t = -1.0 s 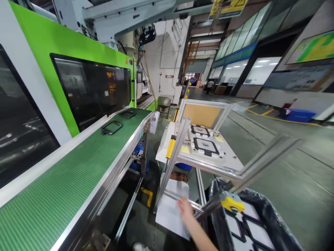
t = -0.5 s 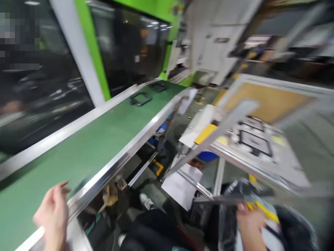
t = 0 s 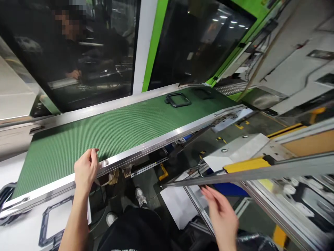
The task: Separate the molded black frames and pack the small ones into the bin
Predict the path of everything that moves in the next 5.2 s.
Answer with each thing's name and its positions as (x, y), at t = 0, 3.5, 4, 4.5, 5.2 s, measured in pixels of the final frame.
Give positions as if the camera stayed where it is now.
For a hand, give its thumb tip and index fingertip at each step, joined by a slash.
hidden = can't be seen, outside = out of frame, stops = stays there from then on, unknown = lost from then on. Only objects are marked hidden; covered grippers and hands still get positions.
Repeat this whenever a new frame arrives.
right hand: (210, 194)/(205, 191) outside outside outside outside

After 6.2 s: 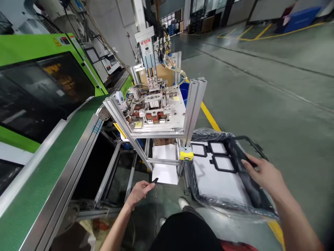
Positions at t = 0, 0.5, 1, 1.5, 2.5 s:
black plastic frame: (153, 183) (159, 170) (157, 148) (157, 136) (156, 119)
black plastic frame: (247, 153) (204, 105) (188, 101) (174, 98) (163, 93)
left hand: (155, 184)/(150, 190) (156, 185)/(157, 172) (160, 160)/(162, 149) (159, 147)/(159, 138) (157, 131)/(158, 123)
right hand: (243, 160)/(241, 154) (202, 107)/(197, 106) unknown

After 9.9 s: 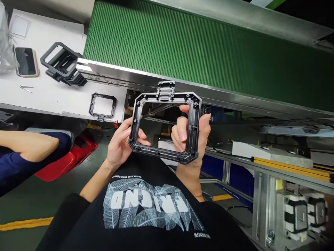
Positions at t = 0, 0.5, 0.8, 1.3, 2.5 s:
black molded frame with hinge tab: (165, 126) (169, 128) (168, 131) (177, 142) (194, 145)
left hand: (131, 128)/(139, 120) (135, 130)/(141, 122) (134, 131)/(141, 124) (134, 142)/(143, 127) (163, 130)/(160, 137)
right hand: (209, 109)/(180, 107) (212, 114)/(184, 111) (212, 115)/(183, 114) (216, 127)/(191, 122) (193, 186)/(204, 163)

